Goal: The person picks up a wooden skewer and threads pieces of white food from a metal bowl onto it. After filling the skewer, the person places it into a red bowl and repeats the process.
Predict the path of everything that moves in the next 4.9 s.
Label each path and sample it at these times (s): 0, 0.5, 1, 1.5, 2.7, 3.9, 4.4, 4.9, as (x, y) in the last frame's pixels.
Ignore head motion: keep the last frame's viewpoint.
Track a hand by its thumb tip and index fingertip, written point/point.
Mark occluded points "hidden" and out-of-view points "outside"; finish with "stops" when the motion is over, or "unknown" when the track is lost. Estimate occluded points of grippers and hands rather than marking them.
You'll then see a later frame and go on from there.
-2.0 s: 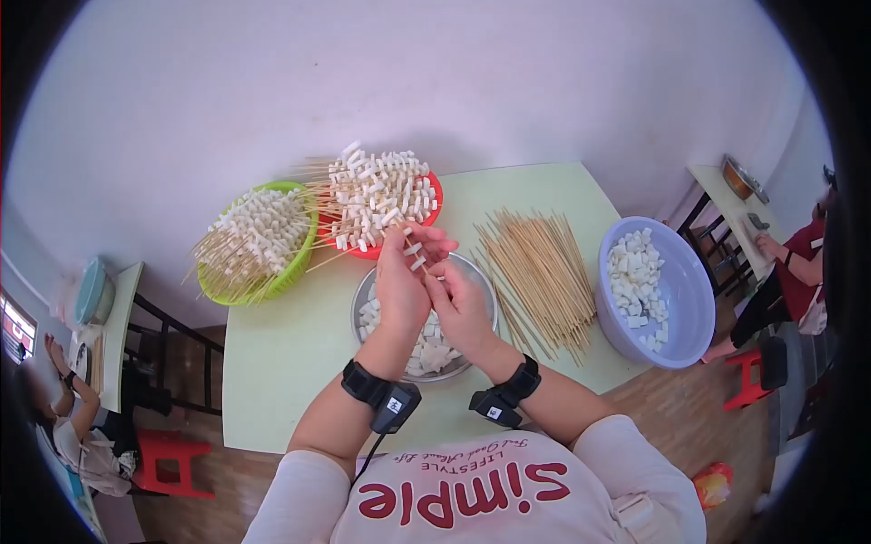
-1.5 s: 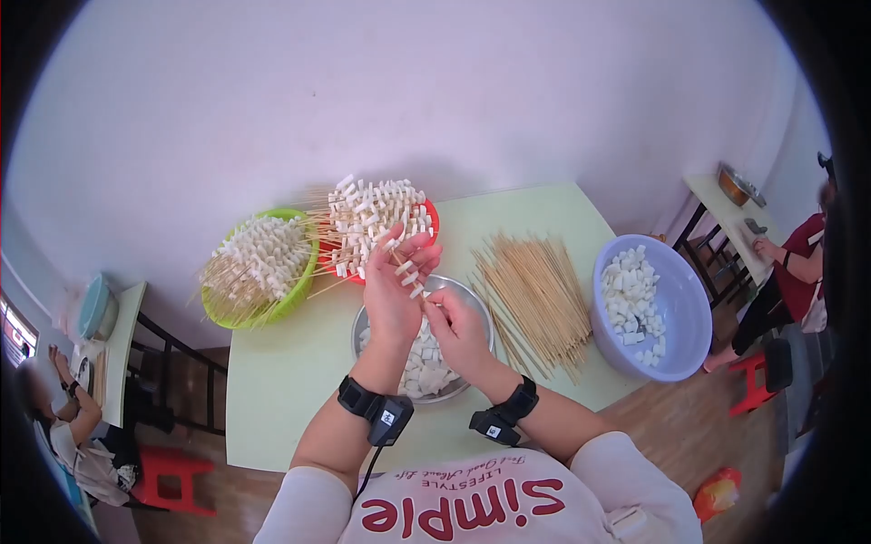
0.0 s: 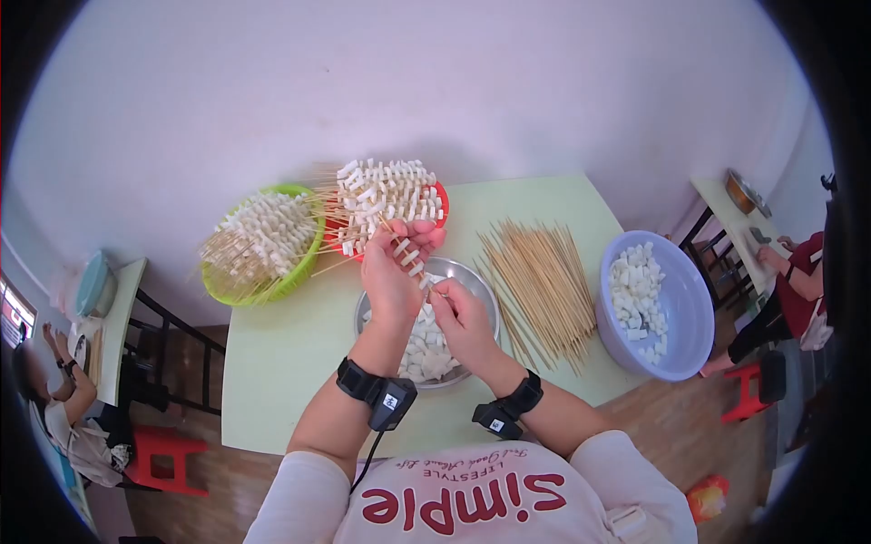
wooden skewer with white food pieces: (418, 271) (408, 259) (424, 266) (490, 256) (386, 275) (391, 268) (394, 256) (395, 256)
left hand: (383, 228)/(402, 231) (368, 210)/(386, 211) (394, 220)/(408, 222) (477, 218)/(496, 213) (354, 244)/(367, 234) (334, 226)/(362, 213) (352, 211)/(371, 208) (353, 216)/(370, 204)
right hand: (433, 298)/(433, 298) (433, 305)/(431, 306) (440, 298)/(436, 302) (501, 286)/(495, 289) (405, 304)/(402, 306) (436, 318)/(434, 320) (426, 305)/(423, 307) (428, 300)/(427, 303)

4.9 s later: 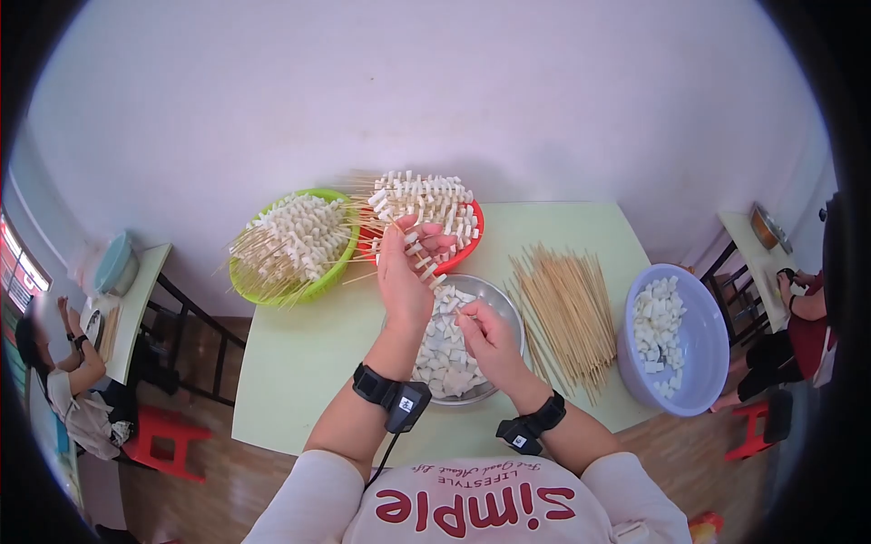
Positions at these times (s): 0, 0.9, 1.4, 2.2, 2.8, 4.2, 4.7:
wooden skewer with white food pieces: (431, 273) (432, 274) (436, 274) (433, 277) (423, 274) (492, 286) (474, 290)
left hand: (394, 230)/(411, 220) (382, 219)/(405, 209) (389, 227)/(411, 219) (367, 218)/(392, 205) (379, 225)/(398, 229) (386, 257)/(400, 246) (429, 330)/(428, 322)
right hand: (459, 319)/(457, 322) (465, 328)/(464, 329) (465, 324)/(466, 323) (468, 329)/(465, 330) (465, 328)/(462, 332) (506, 334)/(499, 335) (496, 329)/(487, 327)

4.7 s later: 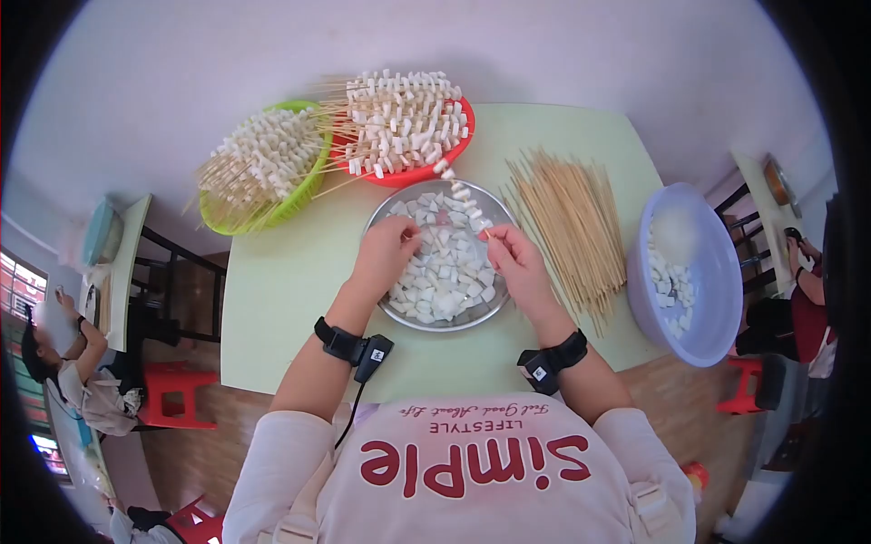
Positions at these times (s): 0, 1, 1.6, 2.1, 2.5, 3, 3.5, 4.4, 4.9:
wooden skewer with white food pieces: (463, 197) (408, 238) (408, 236) (411, 235) (413, 234) (414, 235) (411, 235) (438, 142) (254, 137)
white food piece: hidden (344, 204) (344, 204) (353, 206) (355, 205) (356, 205) (360, 204) (467, 56) (291, 101)
left hand: (414, 244)/(413, 236) (341, 210)/(339, 208) (343, 211)/(339, 210) (350, 214)/(344, 212) (353, 215)/(347, 212) (354, 216)/(349, 211) (355, 216)/(351, 211) (401, 244)/(412, 253) (219, 172)/(215, 177)
right hand: (490, 244)/(480, 242) (464, 270)/(464, 268) (463, 268)/(464, 267) (467, 268)/(466, 266) (464, 270)/(465, 269) (463, 273)/(464, 272) (463, 272)/(465, 274) (455, 234)/(447, 217) (532, 262)/(526, 246)

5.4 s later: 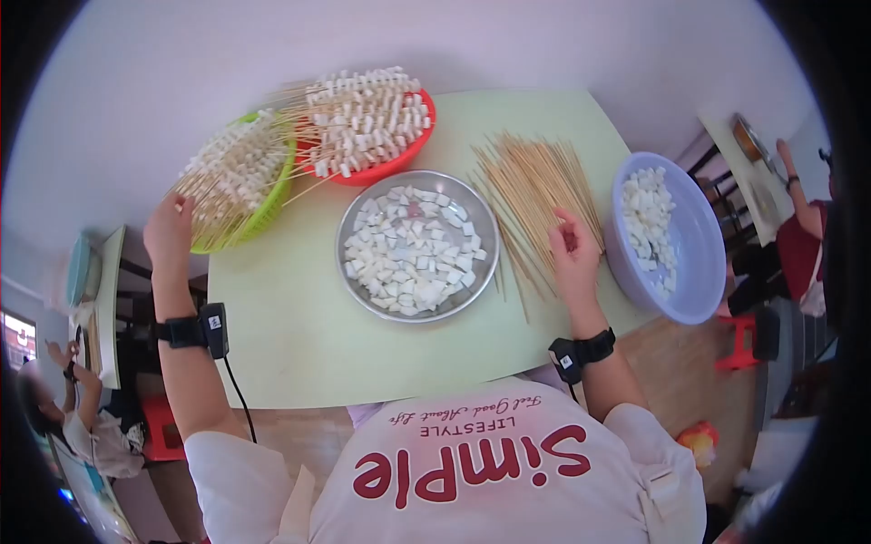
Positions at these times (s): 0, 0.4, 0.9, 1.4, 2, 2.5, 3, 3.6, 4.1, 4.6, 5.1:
bare wooden skewer: hidden hidden hidden (531, 205) (525, 226) (508, 220) (540, 184) hidden hidden hidden hidden
thin wooden skewer: hidden hidden hidden hidden hidden hidden hidden (513, 232) (499, 225) (462, 209) (454, 208)
left hand: (190, 200)/(183, 205) (360, 223)/(353, 205) (395, 219)/(394, 215) (389, 214)/(390, 211) (411, 234)/(406, 223) (480, 275)/(475, 268) (425, 283)/(427, 262) (416, 277)/(425, 264) (424, 265)/(423, 256) (418, 290)/(433, 280) (383, 302)/(390, 265)
right hand: (553, 230)/(554, 214) (519, 240)/(522, 229) (510, 216)/(513, 219) (527, 202)/(527, 207) (523, 195)/(510, 188) (509, 188)/(509, 172) (535, 195)/(541, 179) (520, 231)/(525, 232) (501, 228)/(493, 207) (478, 243)/(469, 221) (475, 245)/(466, 224)

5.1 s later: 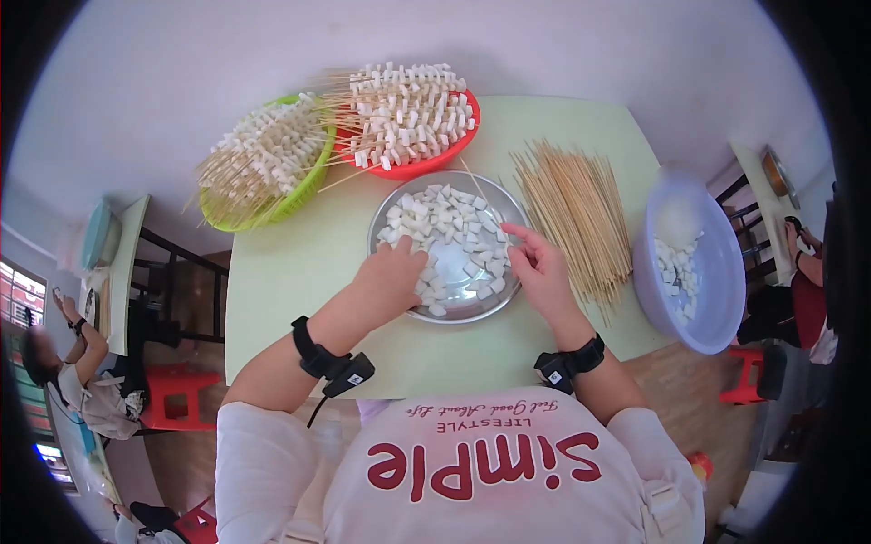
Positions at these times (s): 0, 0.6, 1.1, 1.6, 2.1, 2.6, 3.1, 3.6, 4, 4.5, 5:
thin wooden skewer: (493, 212) (493, 217) (497, 215) (492, 216) (466, 259) (473, 261) (471, 260) stops
white food piece: hidden hidden hidden (459, 227) (415, 201) stops
left hand: (410, 299)/(421, 263) (436, 309)/(451, 296) (473, 261)/(473, 245) (468, 244)/(462, 234) (412, 207)/(411, 198) stops
right hand: (509, 252)/(503, 230) (510, 253)/(503, 231) (511, 251)/(505, 226) (505, 253)/(502, 229) (491, 293)/(482, 272) (498, 286)/(485, 269) stops

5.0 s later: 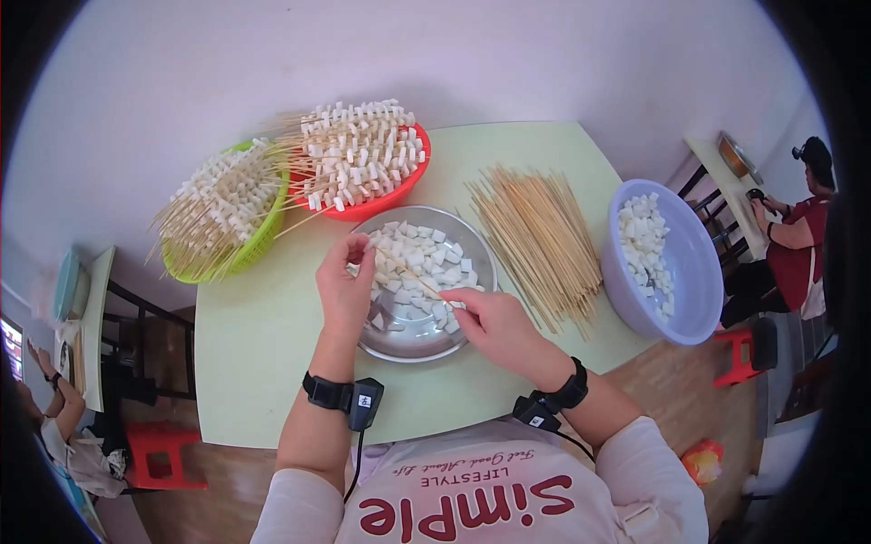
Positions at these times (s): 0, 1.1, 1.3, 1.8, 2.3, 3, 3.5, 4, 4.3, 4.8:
thin wooden skewer: (430, 288) (394, 249) (405, 253) (451, 245) (486, 272) (416, 285) (414, 285) (416, 284) (416, 286) (432, 293)
white food piece: (374, 239) (406, 257) (412, 259) (450, 285) (485, 263) hidden hidden hidden hidden hidden
left hand: (372, 251)/(367, 242) (404, 267)/(398, 254) (409, 269)/(403, 256) (434, 286)/(438, 278) (411, 263)/(410, 250) (350, 242)/(345, 232) (354, 242)/(351, 234) (353, 242)/(351, 234) (356, 243)/(351, 235) (363, 247)/(357, 239)
right hand: (460, 312)/(447, 297) (430, 272)/(430, 274) (432, 278)/(432, 281) (441, 258)/(426, 255) (483, 231)/(461, 216) (429, 305)/(407, 277) stops

